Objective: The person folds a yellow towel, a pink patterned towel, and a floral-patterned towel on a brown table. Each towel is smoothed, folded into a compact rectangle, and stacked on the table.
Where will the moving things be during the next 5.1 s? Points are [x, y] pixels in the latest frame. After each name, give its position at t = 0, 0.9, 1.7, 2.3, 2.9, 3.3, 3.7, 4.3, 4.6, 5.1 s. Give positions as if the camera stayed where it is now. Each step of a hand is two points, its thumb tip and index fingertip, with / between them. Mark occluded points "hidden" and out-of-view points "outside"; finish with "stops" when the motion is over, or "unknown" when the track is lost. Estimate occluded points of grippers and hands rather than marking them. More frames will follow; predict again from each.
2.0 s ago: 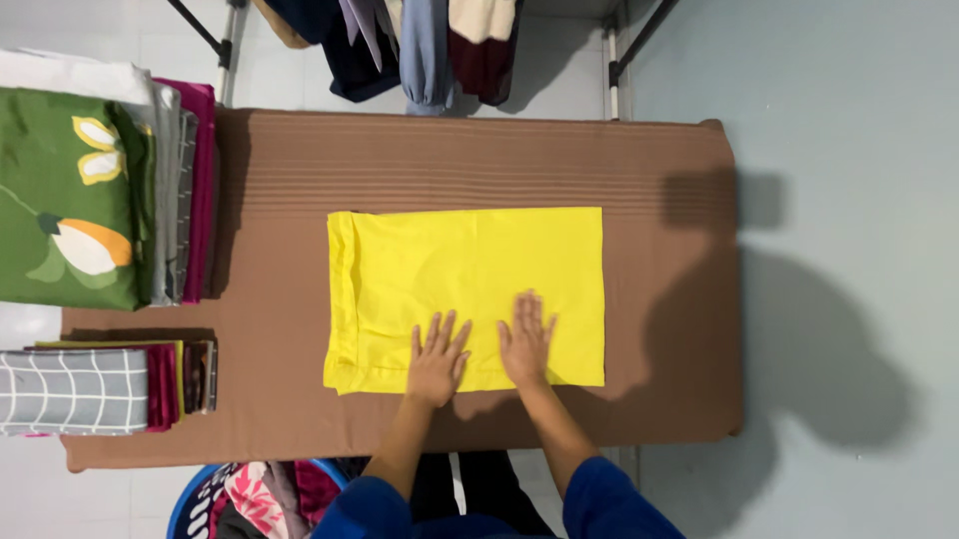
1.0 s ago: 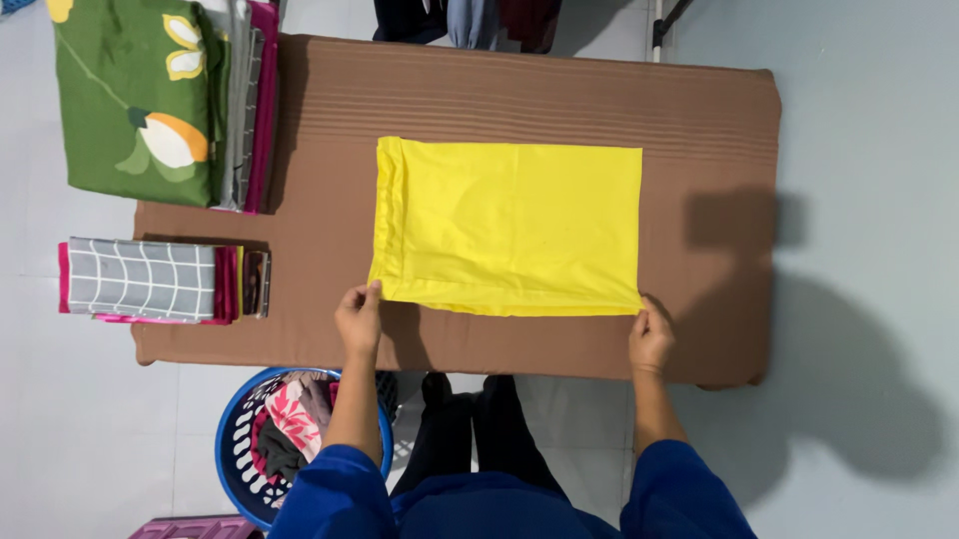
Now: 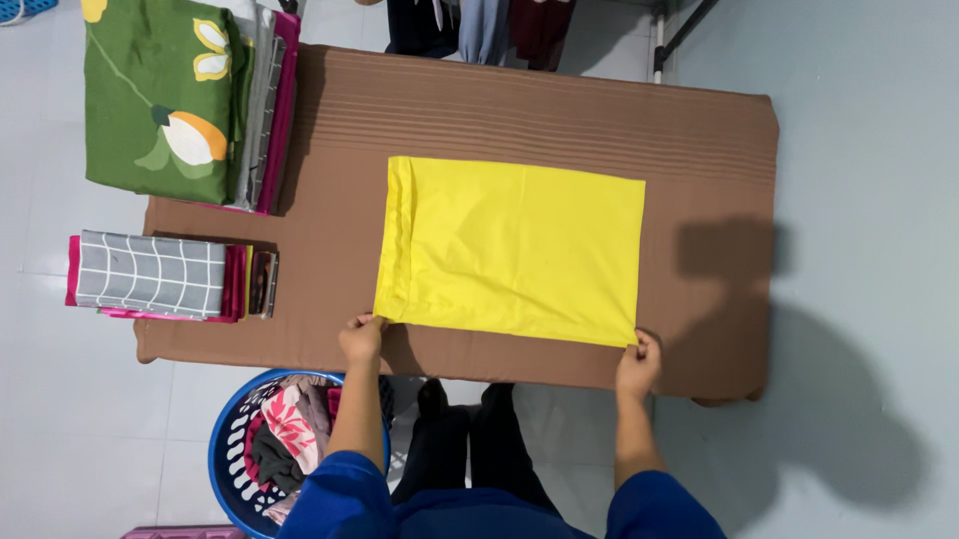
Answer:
yellow towel: [512, 250] [516, 261] [516, 260] [522, 252] [517, 229] [515, 229] [515, 226] stops
left hand: [381, 310]/[377, 312] [427, 302]/[416, 297] [441, 313]/[437, 279] [400, 308]/[399, 301] [393, 225]/[389, 236] [393, 218]/[386, 230] [394, 220]/[381, 228] [477, 244]/[472, 212] [426, 229]/[433, 206] [411, 219]/[390, 206]
right hand: [635, 337]/[639, 326] [611, 303]/[624, 287] [587, 329]/[599, 299] [633, 325]/[628, 320] [638, 242]/[637, 242] [631, 235]/[637, 243] [632, 236]/[643, 248] [535, 240]/[560, 217] [617, 237]/[630, 216] [632, 242]/[630, 248]

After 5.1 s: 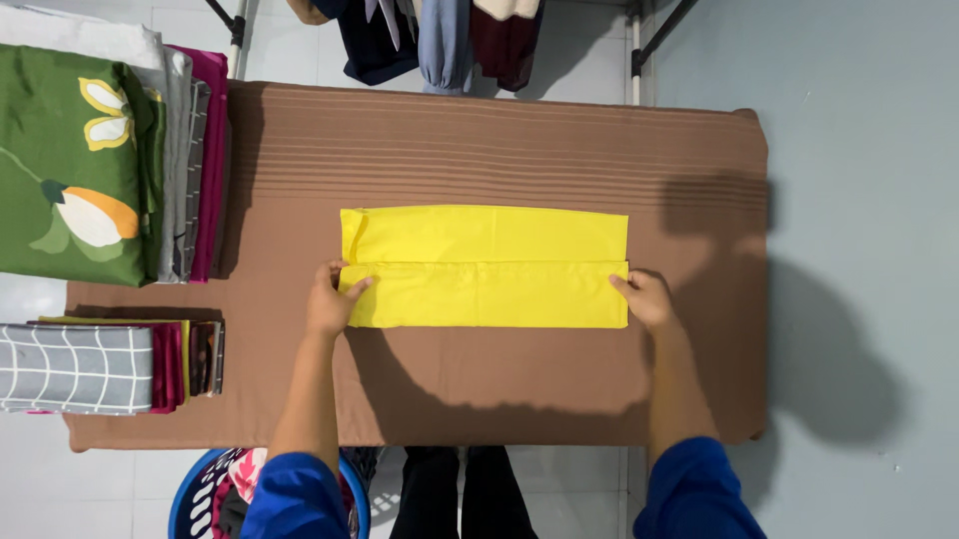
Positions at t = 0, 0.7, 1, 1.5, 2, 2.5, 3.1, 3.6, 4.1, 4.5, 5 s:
yellow towel: [484, 266] [483, 267] [484, 267] [481, 271] [481, 271] [481, 271] [488, 275] [482, 284] [478, 283] stops
left hand: [369, 277]/[346, 264] [352, 290]/[331, 288] [362, 298]/[335, 282] [385, 281]/[371, 247] [343, 268]/[352, 252] [336, 245]/[330, 229] [369, 319]/[386, 301] [362, 273]/[353, 263] [339, 267]/[335, 277] [344, 270]/[334, 276] [417, 283]/[418, 254]
right hand: [610, 278]/[609, 283] [616, 290]/[625, 308] [624, 291]/[635, 296] [518, 297]/[531, 265] [533, 300]/[546, 268] [535, 298]/[551, 267] [614, 327]/[593, 297] [602, 297]/[597, 290] [615, 262]/[617, 266] [611, 258]/[623, 261] [478, 280]/[476, 253]

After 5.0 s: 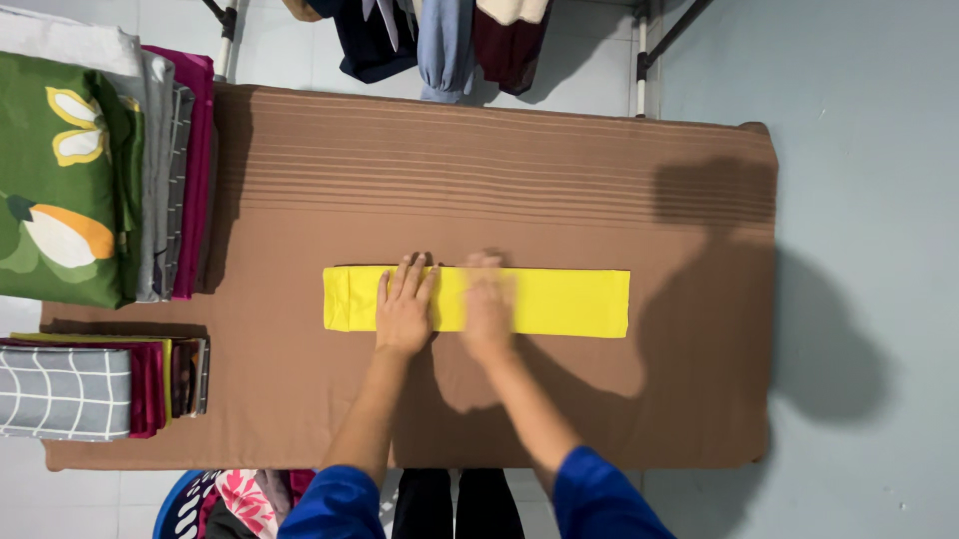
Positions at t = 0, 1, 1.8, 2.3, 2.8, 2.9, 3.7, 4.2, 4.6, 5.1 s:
yellow towel: [477, 301] [483, 305] [483, 334] [485, 330] [489, 338] [489, 338] [482, 335] [475, 345] [401, 323] [400, 326]
left hand: [419, 298]/[420, 268] [353, 329]/[357, 311] [352, 286]/[333, 294] [342, 293]/[338, 297] [452, 334]/[458, 304] [462, 337]/[469, 309] [440, 332]/[437, 306] [508, 384]/[478, 337] [467, 365]/[466, 355] [369, 334]/[378, 334]
right hand: [482, 297]/[481, 269] [616, 334]/[611, 311] [623, 317]/[631, 329] [628, 308]/[635, 320] [517, 322]/[516, 305] [477, 334]/[485, 309] [609, 342]/[625, 344] [583, 337]/[587, 326] [401, 329]/[408, 304] [446, 337]/[458, 313]

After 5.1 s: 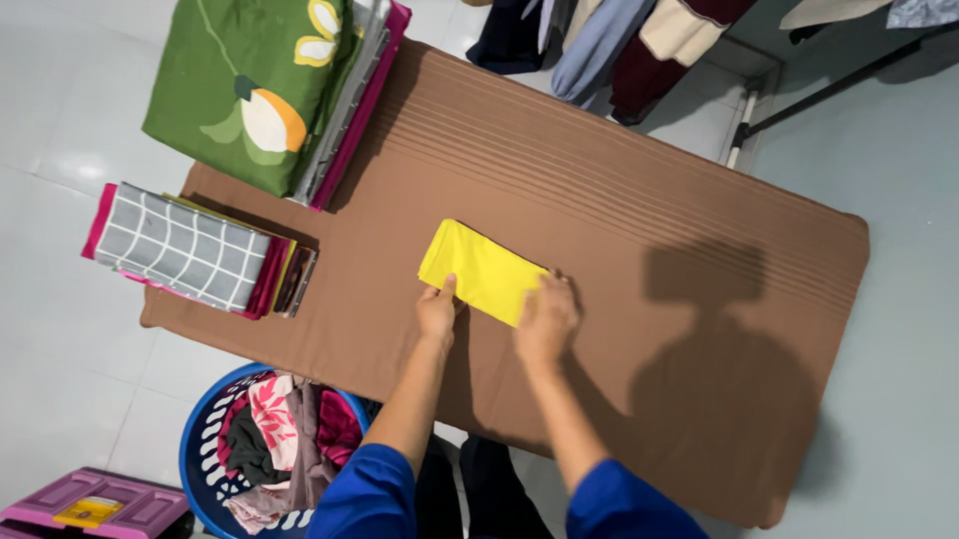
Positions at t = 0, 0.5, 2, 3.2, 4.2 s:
yellow towel: [484, 274] [492, 278] [258, 285] [132, 266] [158, 275]
left hand: [448, 274]/[455, 277] [431, 266]/[443, 284] [188, 291]/[202, 267] [107, 227]/[90, 204] [187, 363]/[164, 345]
right hand: [526, 295]/[543, 277] [557, 290]/[570, 277] [360, 296]/[358, 288] [163, 297]/[171, 234] [301, 304]/[308, 270]

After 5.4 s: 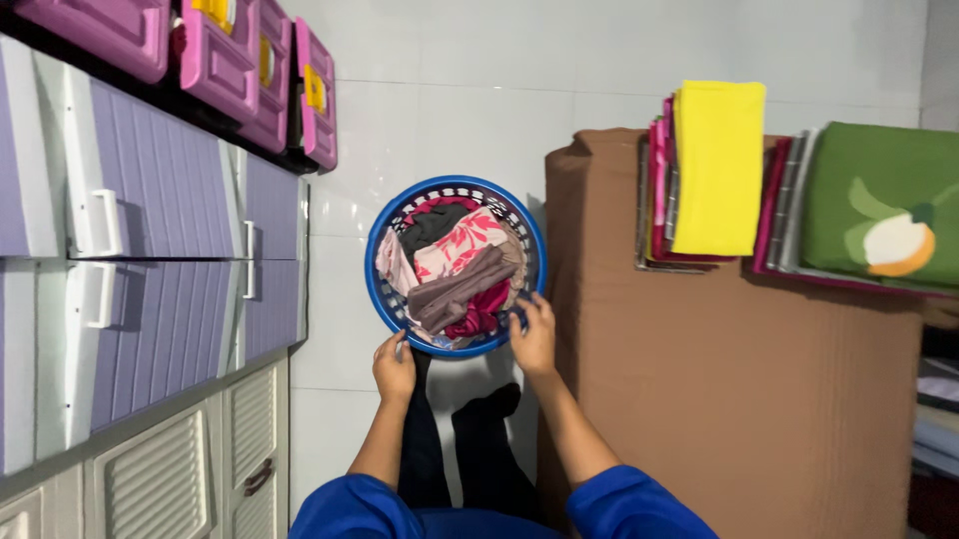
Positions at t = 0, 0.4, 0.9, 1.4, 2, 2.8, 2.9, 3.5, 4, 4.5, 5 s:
pink cartoon-patterned towel: [394, 262] [394, 262] [394, 262] [398, 257] [392, 277] [681, 404] [715, 445] outside outside outside outside
left hand: [406, 340]/[404, 328] [395, 306]/[390, 293] [384, 288]/[383, 273] [417, 261]/[401, 249] [411, 314]/[410, 312] [606, 418]/[619, 395] [641, 446]/[648, 437] outside outside outside outside
right hand: [513, 314]/[518, 299] [467, 281]/[470, 269] [450, 257]/[454, 241] [444, 264]/[447, 252] [428, 310]/[435, 272] [725, 457]/[737, 429] [783, 513]/[789, 488] outside outside outside outside

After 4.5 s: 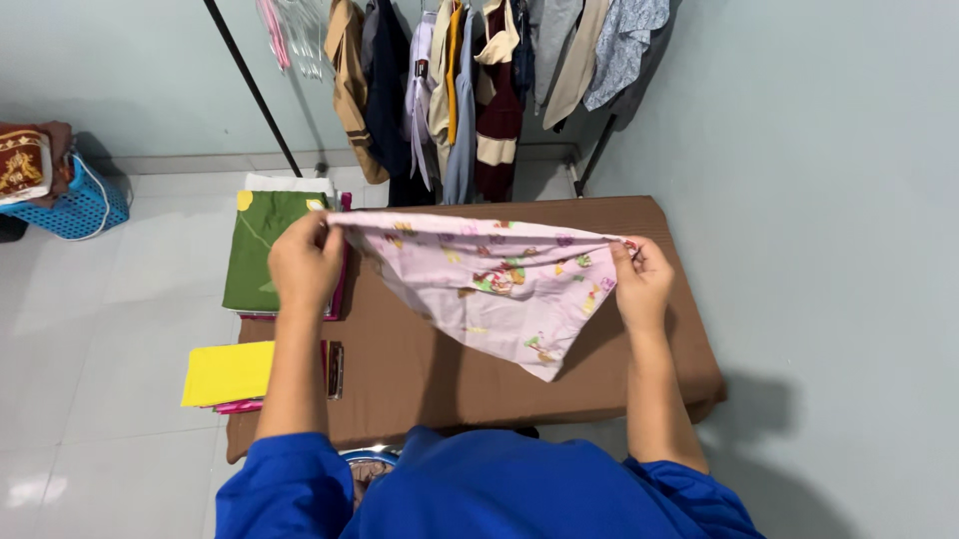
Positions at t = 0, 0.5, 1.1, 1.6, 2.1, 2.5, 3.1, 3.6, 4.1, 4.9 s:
pink cartoon-patterned towel: [494, 284] [486, 311] [532, 279] [513, 297] [526, 201] [500, 290] [501, 294] [495, 279] [498, 281] [492, 296]
left hand: [337, 227]/[332, 216] [527, 325]/[491, 318] [433, 335]/[428, 325] [381, 266]/[376, 258] [369, 213]/[369, 207] [387, 353]/[387, 339] [417, 347]/[405, 345] [420, 338]/[408, 347] [403, 342]/[402, 346] [401, 361]/[384, 359]
right hand: [615, 243]/[615, 241] [527, 260]/[520, 258] [637, 229]/[630, 226] [670, 218]/[662, 216] [698, 193]/[684, 188] [623, 340]/[615, 329] [612, 336]/[610, 327] [591, 320]/[602, 321] [597, 314]/[603, 321] [595, 331]/[599, 327]

